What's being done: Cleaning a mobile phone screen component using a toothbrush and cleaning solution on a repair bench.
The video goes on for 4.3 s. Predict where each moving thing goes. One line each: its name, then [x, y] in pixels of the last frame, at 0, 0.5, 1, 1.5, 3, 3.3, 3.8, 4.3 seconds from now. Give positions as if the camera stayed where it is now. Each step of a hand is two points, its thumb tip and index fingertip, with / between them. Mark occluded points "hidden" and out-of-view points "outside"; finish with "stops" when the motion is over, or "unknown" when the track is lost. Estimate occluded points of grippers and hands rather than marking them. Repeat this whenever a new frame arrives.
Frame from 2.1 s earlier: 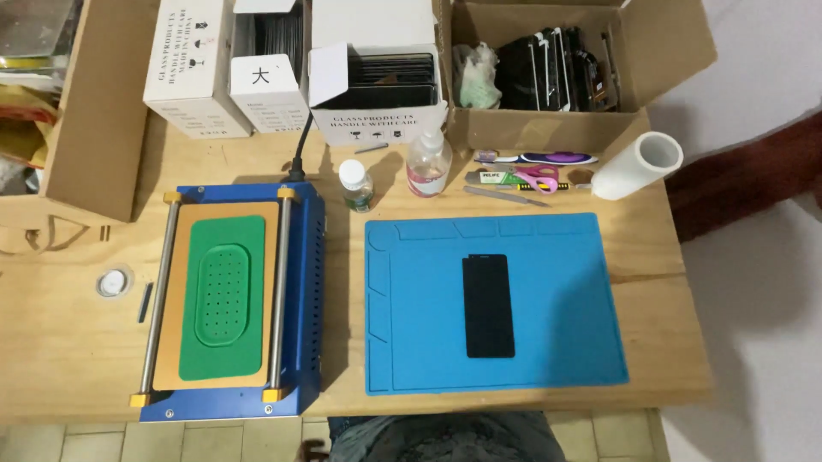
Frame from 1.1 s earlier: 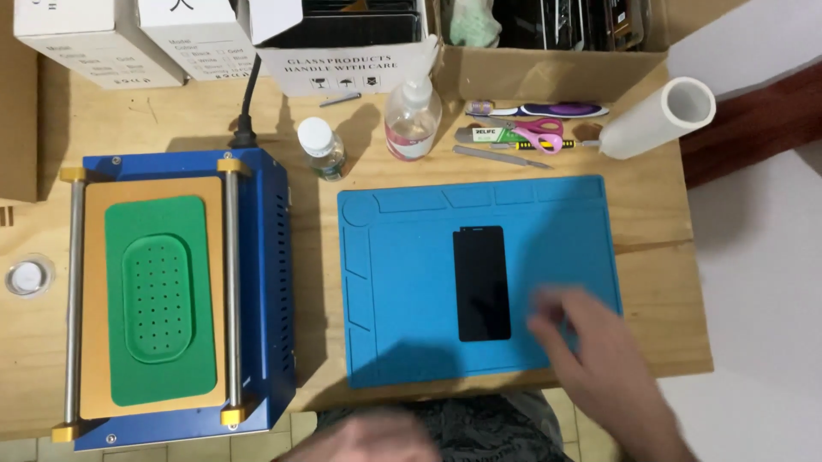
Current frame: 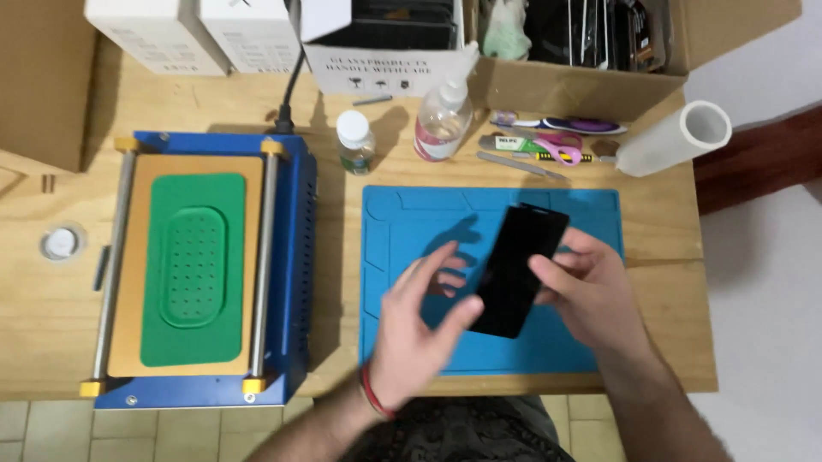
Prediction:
black phone screen: [519, 271] [479, 262] [471, 297] [485, 308] stops
left hand: [478, 303]/[460, 246] [465, 256]/[448, 205] [491, 283]/[505, 276] [505, 299]/[519, 296] [500, 294]/[516, 286] [497, 293]/[515, 286] [503, 303]/[523, 295] [498, 297]/[518, 291]
right hand: [530, 262]/[529, 245] [508, 252]/[499, 239] [519, 281]/[523, 274] [520, 259]/[521, 278] [522, 257]/[518, 270] [516, 262]/[517, 268] [529, 272]/[524, 277] [523, 268]/[522, 273]

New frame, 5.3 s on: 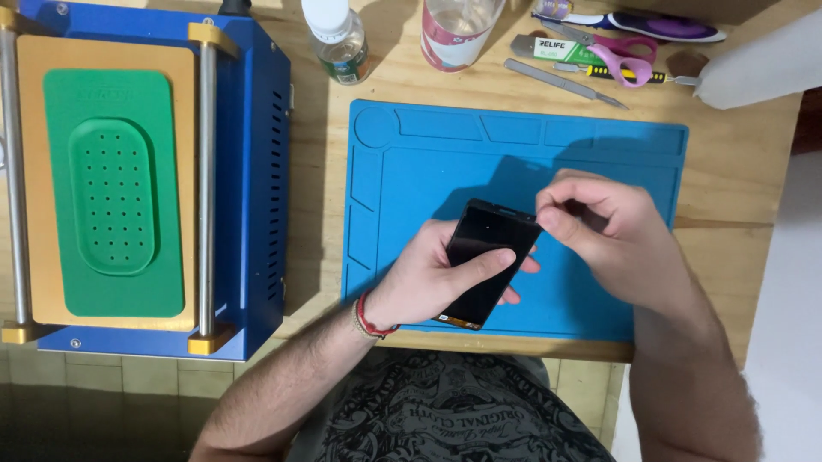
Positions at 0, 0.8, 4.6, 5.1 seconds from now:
black phone screen: [485, 264] [455, 268] [543, 182] [521, 180]
purple and white toothbrush: [631, 23] [626, 15] [645, 186] [610, 198]
left hand: [509, 255]/[529, 246] [449, 212]/[507, 238] unknown
right hand: [540, 210]/[537, 223] [605, 31]/[606, 21] [585, 213]/[598, 204] [548, 218]/[567, 214]

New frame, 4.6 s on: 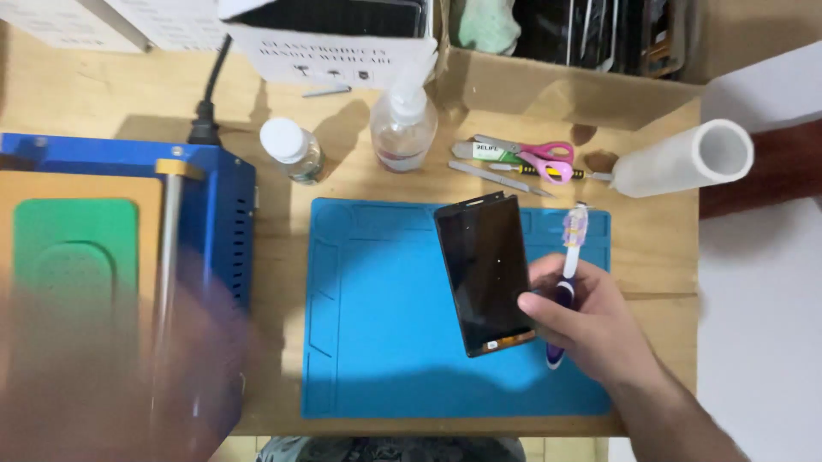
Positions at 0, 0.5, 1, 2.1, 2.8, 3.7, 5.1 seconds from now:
black phone screen: [485, 273] [462, 278] [427, 266] [442, 286] [451, 297] [453, 292] [445, 289]
purple and white toothbrush: [565, 287] [536, 290] [521, 299] [570, 252] [582, 239] [542, 276] [579, 267]
right hand: [525, 303]/[535, 293] [491, 309]/[508, 304] [489, 324]/[505, 297] [512, 273]/[548, 252] [534, 254]/[555, 250] [493, 277]/[492, 287] [518, 258]/[526, 262]

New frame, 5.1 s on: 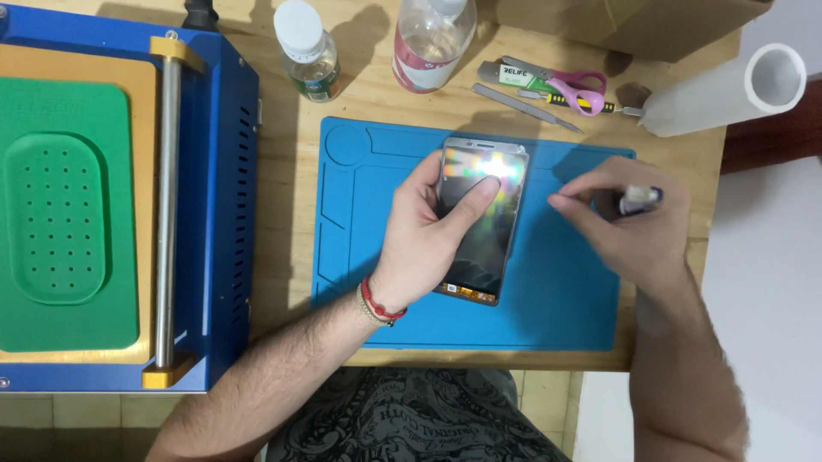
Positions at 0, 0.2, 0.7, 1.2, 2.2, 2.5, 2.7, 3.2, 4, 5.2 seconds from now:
black phone screen: [479, 221] [477, 220] [478, 222] [475, 225] [478, 237] [484, 239] [485, 238] [488, 239] [499, 249] [496, 242]
purple and white toothbrush: [616, 204] [621, 220] [599, 233] [606, 222] [604, 191] [605, 183] [558, 255] [587, 217] [651, 177] [571, 247]
left hand: [493, 183]/[492, 164] [490, 182]/[489, 159] [501, 193]/[494, 177] [497, 191]/[493, 163] [501, 199]/[497, 179] [508, 208]/[506, 185] [510, 210]/[502, 193] [514, 213]/[511, 194] [524, 227]/[522, 207] [518, 218]/[515, 200]
right hand: [550, 195]/[560, 199] [557, 205]/[564, 224] [603, 228]/[597, 246] [573, 245]/[584, 227] [551, 217]/[577, 206] [560, 211]/[577, 207] [536, 283]/[551, 252] [542, 241]/[570, 221] [592, 184]/[608, 184] [540, 265]/[561, 233]

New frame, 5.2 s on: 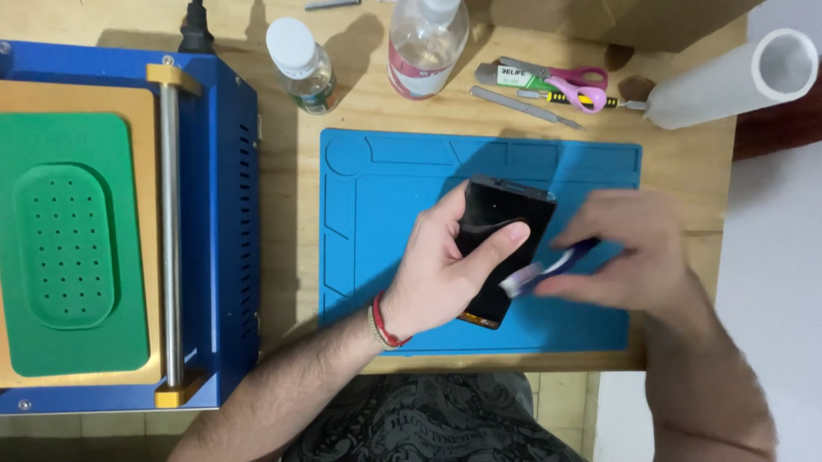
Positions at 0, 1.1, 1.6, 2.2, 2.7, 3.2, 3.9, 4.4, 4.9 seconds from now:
black phone screen: [500, 252] [507, 259] [493, 251] [496, 248] [497, 253] [499, 256] [502, 253] [467, 226] [483, 238]
purple and white toothbrush: [578, 252] [590, 258] [629, 190] [584, 227] [630, 198] [821, 145] [669, 211] [551, 261] [580, 242]
white roll of plastic film: [732, 82] [732, 82] [732, 82] [732, 82] [732, 82] [731, 82] [742, 33] [725, 53] [725, 53]
left hand: [521, 227]/[518, 208] [527, 236]/[529, 213] [517, 225]/[513, 207] [517, 223]/[512, 207] [517, 225]/[515, 207] [519, 231]/[521, 203] [524, 227]/[529, 197] [484, 189]/[476, 174] [500, 206]/[496, 189]
right hand: [547, 271]/[567, 238] [565, 281]/[577, 242] [569, 213]/[592, 205] [546, 254]/[562, 238] [574, 212]/[590, 208] [741, 113]/[778, 133] [781, 35]/[740, 76] [526, 283]/[534, 266] [537, 268]/[569, 238]

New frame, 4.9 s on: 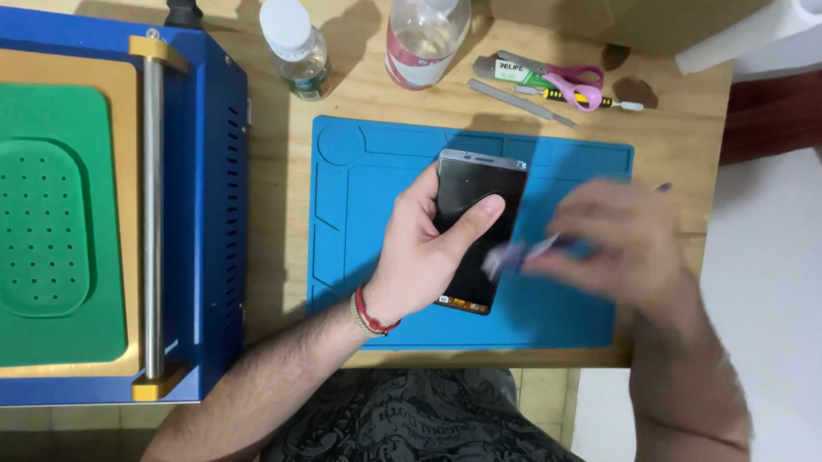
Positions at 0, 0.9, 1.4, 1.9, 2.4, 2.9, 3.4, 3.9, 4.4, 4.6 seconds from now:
black phone screen: [477, 232] [486, 240] [461, 214] [464, 214] [462, 210] [466, 207] [458, 207] [465, 213] [463, 209] [468, 191]
purple and white toothbrush: [572, 239] [600, 254] [627, 226] [567, 242] [554, 271] [558, 271] [561, 265] [563, 269] [572, 256] [585, 236]
left hand: [495, 200]/[490, 183] [507, 214]/[504, 196] [480, 189]/[470, 155] [475, 216]/[461, 178] [475, 211]/[462, 171] [479, 204]/[460, 174] [471, 202]/[458, 173] [482, 208]/[467, 184] [469, 200]/[464, 176] [491, 251]/[475, 166]
right hand: [528, 264]/[560, 234] [531, 287]/[574, 263] [600, 246]/[599, 214] [529, 248]/[520, 251] [525, 281]/[496, 278] [528, 278]/[513, 272] [525, 264]/[512, 273] [518, 286]/[500, 288] [547, 248]/[515, 256] [561, 226]/[533, 237]

